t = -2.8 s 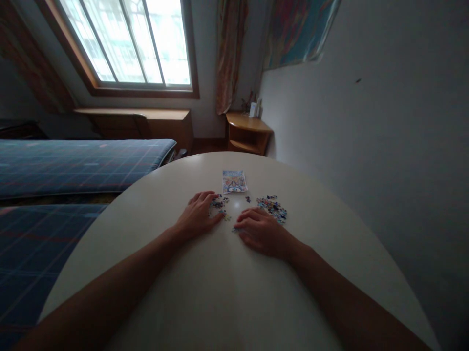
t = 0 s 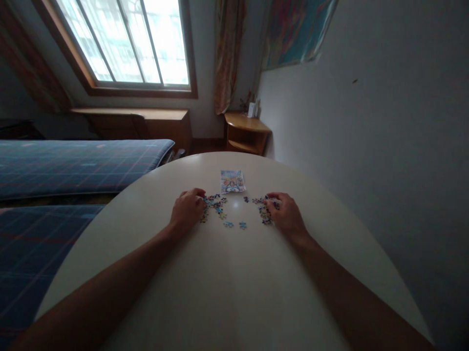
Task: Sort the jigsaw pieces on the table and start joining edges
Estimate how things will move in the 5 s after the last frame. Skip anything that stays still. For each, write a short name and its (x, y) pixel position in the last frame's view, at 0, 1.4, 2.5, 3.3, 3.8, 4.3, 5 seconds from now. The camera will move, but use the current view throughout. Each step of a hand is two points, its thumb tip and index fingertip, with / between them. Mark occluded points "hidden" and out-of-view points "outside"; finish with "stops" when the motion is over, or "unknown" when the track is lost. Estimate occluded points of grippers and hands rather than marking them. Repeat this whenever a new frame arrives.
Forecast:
left hand: (200, 199)/(205, 194) (208, 205)/(208, 204) (217, 224)/(231, 217) (218, 224)/(229, 220) (216, 217)/(224, 213) (228, 237)/(231, 237) (222, 230)/(227, 230)
right hand: (268, 200)/(267, 196) (267, 202)/(265, 198) (242, 242)/(231, 232) (241, 246)/(231, 239) (235, 234)/(226, 222) (245, 221)/(238, 223) (244, 222)/(238, 218)

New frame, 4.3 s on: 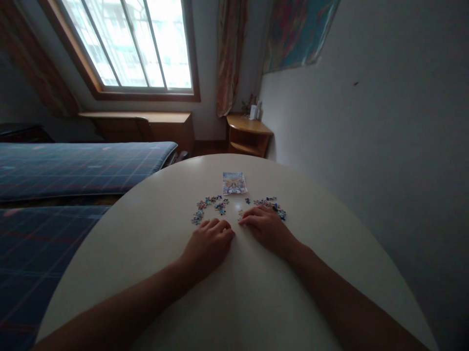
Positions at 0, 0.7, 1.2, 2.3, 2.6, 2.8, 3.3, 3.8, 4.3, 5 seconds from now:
left hand: (230, 238)/(233, 238) (224, 231)/(229, 232) (224, 243)/(229, 244) (205, 212)/(200, 208) (202, 211)/(198, 210) (202, 212)/(199, 209) (209, 213)/(208, 213) (211, 207)/(210, 207) (217, 214)/(221, 204) (217, 218)/(224, 210)
right hand: (246, 223)/(240, 225) (245, 224)/(239, 219) (240, 234)/(237, 234) (244, 227)/(237, 226) (244, 227)/(238, 226) (244, 227)/(238, 226) (244, 227)/(237, 226) (244, 227)/(238, 226) (243, 227)/(237, 226) (238, 241)/(229, 226)

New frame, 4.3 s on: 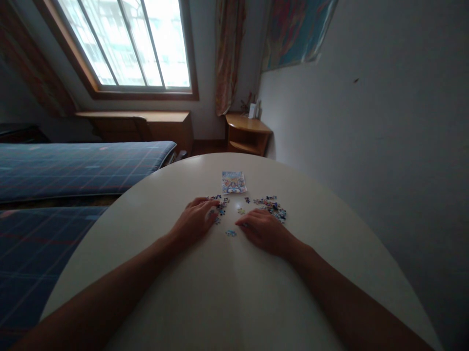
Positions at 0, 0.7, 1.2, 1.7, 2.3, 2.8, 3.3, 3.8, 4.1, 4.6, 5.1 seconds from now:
light blue jigsaw piece: hidden hidden hidden hidden (279, 223) (275, 222) (273, 230) (236, 243) (241, 234) stops
left hand: (216, 213)/(220, 204) (216, 217)/(224, 210) (218, 221)/(229, 209) (216, 221)/(227, 215) (225, 233)/(233, 234) (225, 232)/(234, 232) (225, 238)/(239, 237) (226, 247)/(236, 242) (223, 244)/(232, 245) stops
right hand: (243, 227)/(236, 226) (237, 241)/(228, 226) (232, 252)/(225, 225) (236, 234)/(235, 211) (277, 216)/(272, 216) (284, 220)/(272, 220) (276, 231)/(273, 232) (241, 241)/(237, 238) (247, 237)/(243, 236) (246, 237)/(243, 236) (243, 237)/(241, 237)

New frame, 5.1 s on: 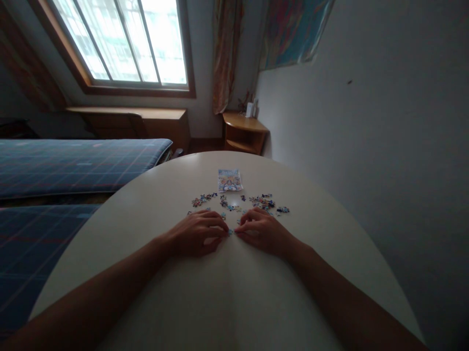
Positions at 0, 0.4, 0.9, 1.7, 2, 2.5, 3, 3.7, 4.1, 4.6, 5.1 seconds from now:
left hand: (220, 239)/(230, 240) (227, 236)/(227, 237) (229, 234)/(230, 234) (231, 237)/(233, 237) (228, 234)/(231, 234) (226, 231)/(230, 232) stops
right hand: (239, 234)/(236, 234) (239, 234)/(236, 229) (239, 236)/(238, 231) (239, 235)/(237, 232) (266, 207)/(261, 203) (267, 205)/(264, 203) (276, 203)/(270, 198) (281, 199)/(279, 193) (285, 198)/(282, 193) (281, 199)/(276, 196) (288, 199)/(284, 198)

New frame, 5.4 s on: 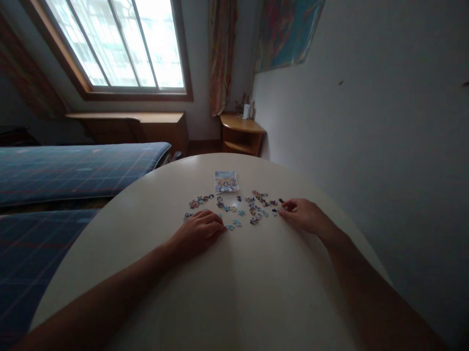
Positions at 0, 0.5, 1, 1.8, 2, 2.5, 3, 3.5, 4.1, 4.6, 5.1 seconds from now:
left hand: (221, 230)/(226, 231) (222, 232)/(226, 232) (223, 234)/(226, 234) (223, 233)/(229, 233) (224, 233)/(229, 234) (223, 233)/(228, 233) (222, 234)/(228, 234) (223, 233)/(228, 234) (197, 212)/(201, 206) (191, 212)/(197, 213) (192, 205)/(194, 206)
right hand: (280, 210)/(282, 209) (274, 200)/(271, 200) (253, 220)/(246, 213) (261, 207)/(256, 205) (267, 209)/(259, 204) (268, 215)/(261, 210) (264, 209)/(259, 201) (263, 203)/(261, 195) stops

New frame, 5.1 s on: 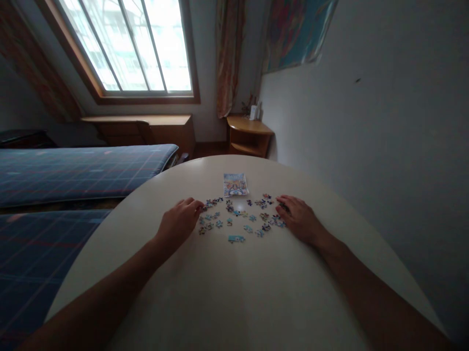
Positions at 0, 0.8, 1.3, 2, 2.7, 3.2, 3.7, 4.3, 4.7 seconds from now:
blue patterned jigsaw piece: hidden (217, 215) (217, 216) (242, 234) (244, 236) (244, 237) (242, 238) (246, 239) (247, 240)
left hand: (200, 209)/(203, 210) (208, 218)/(207, 217) (218, 216)/(218, 215) (240, 234)/(236, 231) (236, 239)/(239, 239) (237, 243)/(240, 245) (237, 243)/(240, 243) (237, 243)/(240, 243) (238, 251)/(245, 244)
right hand: (277, 206)/(275, 200) (278, 206)/(275, 200) (277, 203)/(274, 197) (247, 233)/(240, 228) (252, 234)/(244, 233) (252, 235)/(246, 235) (248, 242)/(243, 238) (255, 243)/(250, 236) (259, 237)/(250, 229)

